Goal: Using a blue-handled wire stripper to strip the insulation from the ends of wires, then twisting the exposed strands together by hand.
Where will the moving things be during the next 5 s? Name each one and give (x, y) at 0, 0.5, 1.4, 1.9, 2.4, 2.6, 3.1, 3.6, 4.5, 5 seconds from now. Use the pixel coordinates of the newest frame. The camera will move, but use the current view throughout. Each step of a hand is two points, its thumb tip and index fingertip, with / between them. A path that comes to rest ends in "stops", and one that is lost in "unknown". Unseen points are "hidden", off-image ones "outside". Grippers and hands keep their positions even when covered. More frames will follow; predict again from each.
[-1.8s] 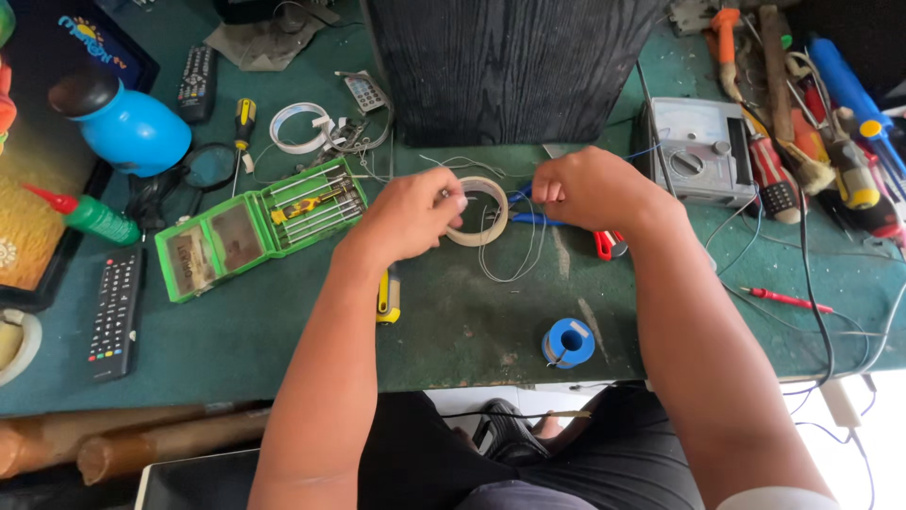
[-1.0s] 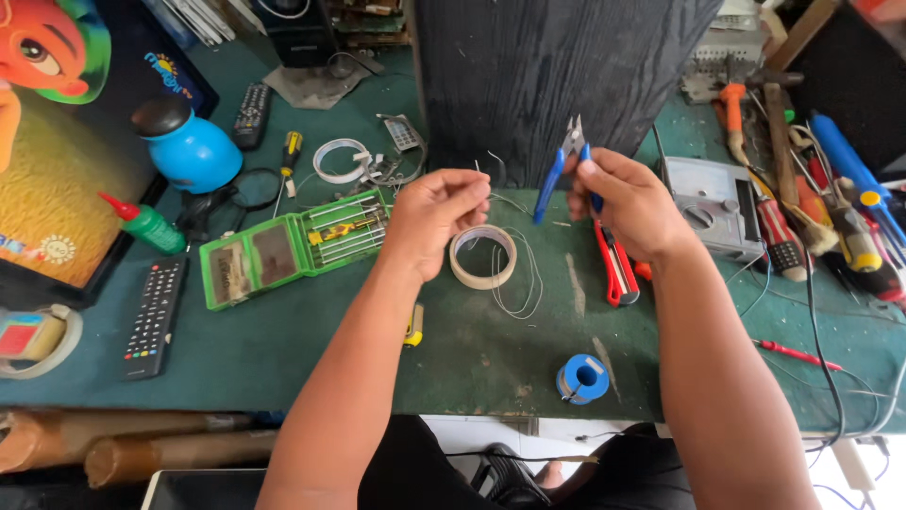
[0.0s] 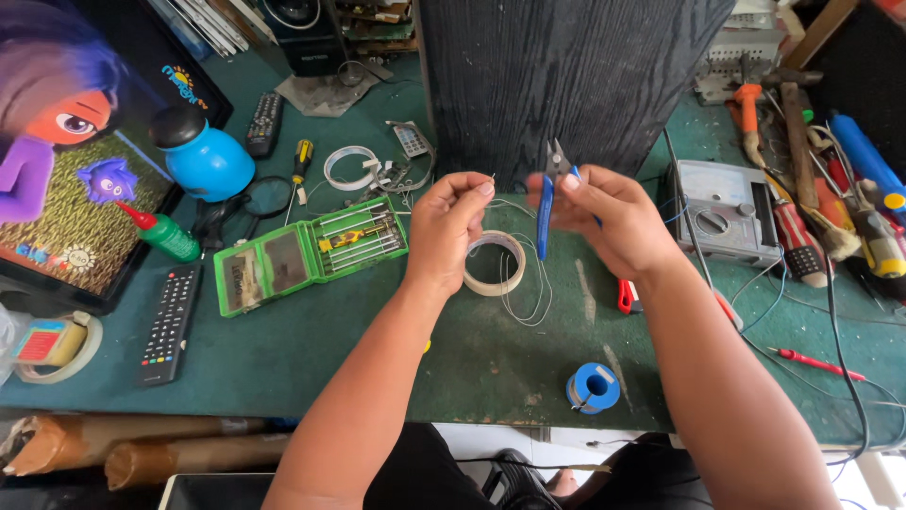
blue-handled wire cutters: (553, 184) (545, 191) (543, 204) (541, 205) (541, 205) (541, 207) (533, 208) (526, 186) (583, 182) (582, 190)
left hand: (490, 189)/(488, 181) (493, 188)/(490, 182) (504, 195)/(500, 186) (505, 195)/(501, 187) (506, 194)/(502, 187) (506, 195)/(503, 188) (506, 194)/(490, 199) (516, 180)/(493, 199) (525, 225)/(508, 229) (530, 223)/(534, 230)
right hand: (561, 177)/(570, 200) (554, 185)/(560, 225) (529, 209)/(548, 223) (533, 210)/(553, 226) (532, 210)/(554, 226) (533, 212)/(553, 226) (523, 205)/(537, 242) (533, 193)/(538, 228) (551, 214)/(545, 194) (547, 205)/(554, 208)

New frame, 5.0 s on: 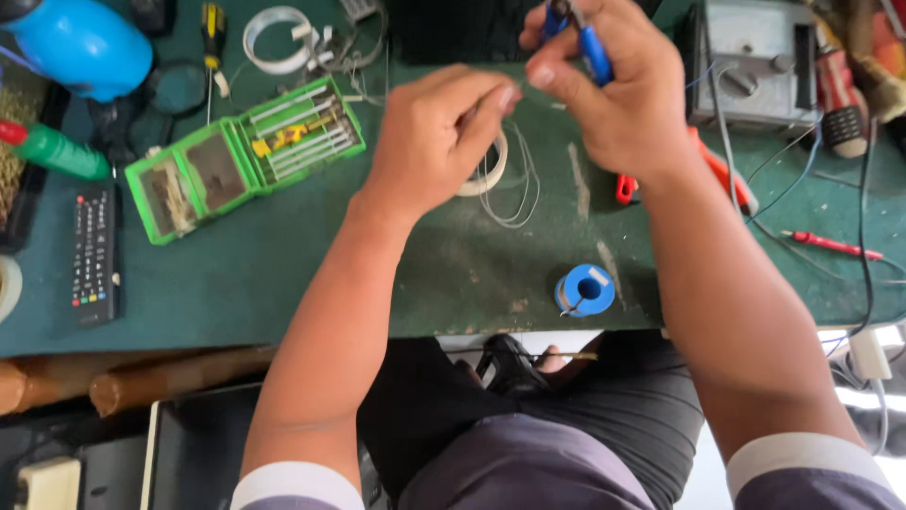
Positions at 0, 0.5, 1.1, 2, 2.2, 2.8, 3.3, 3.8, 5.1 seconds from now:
blue-handled wire cutters: (580, 35) (588, 67) (560, 34) (581, 14) (564, 25) (542, 93) (541, 46) (534, 55) (523, 76)
thin grey wires: (527, 170) (524, 168) (525, 153) (534, 151) (528, 145) (497, 124) (516, 137) (521, 141) (525, 149)
left hand: (506, 92)/(513, 103) (504, 93)/(493, 97) (489, 85)/(479, 84) (436, 33)/outside (499, 75)/(497, 41) outside (472, 53)/(468, 37) (476, 52)/(471, 36) (483, 62)/(467, 53)
right hand: (530, 64)/(540, 68) (531, 53)/(554, 61) (520, 56)/(531, 66) (543, 76)/(541, 68) (521, 86)/(519, 78) (536, 146)/(541, 141) (530, 65)/(531, 74) (519, 70)/(531, 72) (516, 76)/(533, 100)

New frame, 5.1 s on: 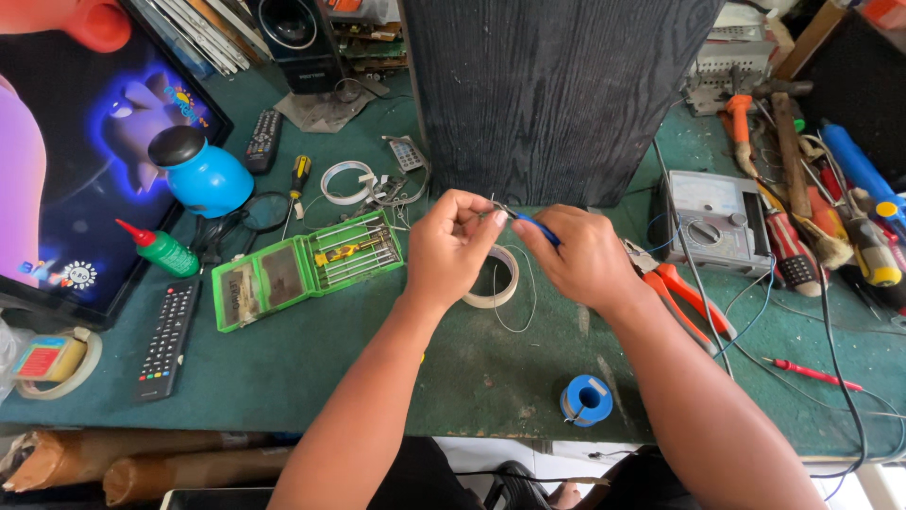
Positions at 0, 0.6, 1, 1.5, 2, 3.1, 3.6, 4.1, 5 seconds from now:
blue-handled wire cutters: (529, 225) (674, 174) (575, 196) (554, 214) (547, 213) (550, 209) (526, 226) (537, 257) (536, 218)
thin grey wires: (531, 276) (530, 283) (537, 274) (532, 274) (529, 271) (521, 269) (497, 241) (446, 236) (500, 218)
left hand: (500, 216)/(489, 209) (525, 236)/(514, 244) (522, 229)/(513, 234) (519, 243)/(522, 246) (509, 234)/(512, 237) (513, 231)/(517, 214) (466, 191)/(466, 184) (351, 164)/(356, 164) (492, 205)/(491, 192)
right hand: (524, 226)/(537, 241) (710, 138)/(659, 171) (547, 225)/(546, 211) (527, 236)/(533, 231) (524, 231)/(530, 228) (525, 234)/(533, 240) (506, 263)/(514, 263) (525, 290)/(530, 287) (526, 230)/(532, 227)

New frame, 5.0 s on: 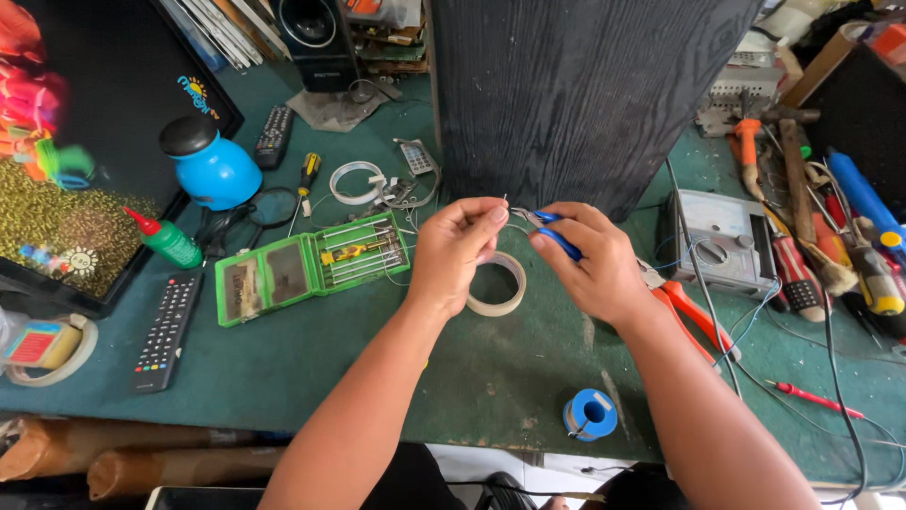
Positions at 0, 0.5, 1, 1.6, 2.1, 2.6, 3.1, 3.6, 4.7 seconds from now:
blue-handled wire cutters: (546, 229) (549, 231) (550, 234) (562, 222) (587, 268) (564, 277) stops
thin grey wires: (511, 227) (520, 230) (522, 230) (528, 235) (517, 229) (525, 227) (526, 229) (516, 228) (511, 227)
left hand: (504, 214)/(503, 201) (514, 220)/(511, 209) (515, 220)/(512, 211) (516, 223)/(518, 222) (490, 214)/(496, 214) (534, 250)/(535, 249) (531, 250)/(542, 248) (530, 252)/(538, 251) (533, 241)/(539, 251)
right hand: (537, 240)/(542, 238) (537, 237)/(546, 243) (537, 239)/(553, 251) (552, 227)/(572, 257) (574, 289)/(584, 264) (544, 254)/(548, 232) (549, 245)/(552, 247) (541, 248)/(545, 248) (549, 247)/(551, 239)

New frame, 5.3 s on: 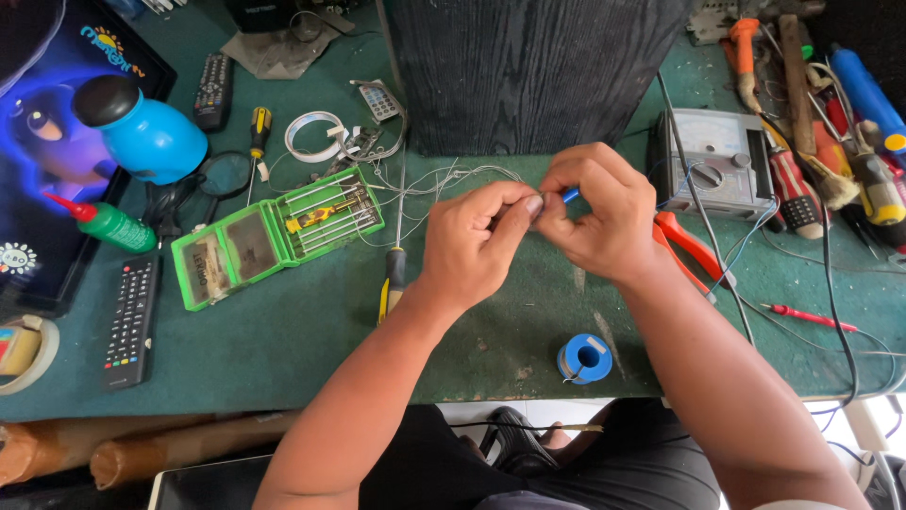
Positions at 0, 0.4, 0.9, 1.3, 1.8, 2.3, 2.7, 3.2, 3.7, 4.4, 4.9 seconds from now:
thin grey wires: (481, 171) (469, 173) (448, 179) (434, 181) (432, 176) (505, 140) (499, 156) (484, 173) (514, 176) stops
left hand: (530, 198)/(538, 207) (529, 200)/(532, 197) (387, 128)/(390, 129) (372, 123)/(378, 125) (389, 126)/(396, 127) (481, 151)/(486, 149) (495, 163)/(495, 160) (457, 150)/(451, 141) (503, 179)/(500, 165) (510, 182)/(507, 169) (507, 180)/(507, 170)
right hand: (544, 184)/(543, 193) (613, 131)/(615, 141) (543, 176)/(544, 171) (485, 165)/(486, 159) (462, 154)/(465, 152) (532, 146)/(546, 103) (503, 165)/(503, 154) (605, 117)/(603, 115) (519, 185)/(518, 172) (520, 184)/(523, 170) (520, 183)/(525, 168)

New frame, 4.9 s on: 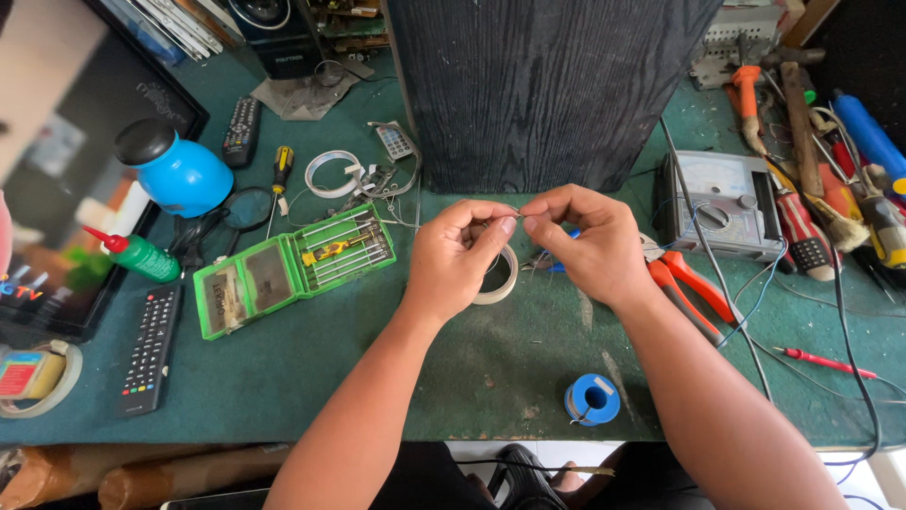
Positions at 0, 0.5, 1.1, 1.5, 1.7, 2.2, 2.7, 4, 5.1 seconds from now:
left hand: (509, 220)/(510, 211) (515, 224)/(512, 214) (508, 227)/(510, 228) (511, 230)/(512, 231) (518, 242)/(522, 244) (519, 244)/(521, 247) (511, 244)/(519, 236) (519, 235)/(521, 237) (520, 231)/(522, 233)
right hand: (523, 223)/(528, 209) (527, 227)/(529, 213) (531, 232)/(522, 225) (530, 237)/(524, 233) (529, 247)/(528, 240) (534, 262)/(533, 248) (536, 248)/(532, 247) (535, 237)/(539, 244) (549, 227)/(532, 236)

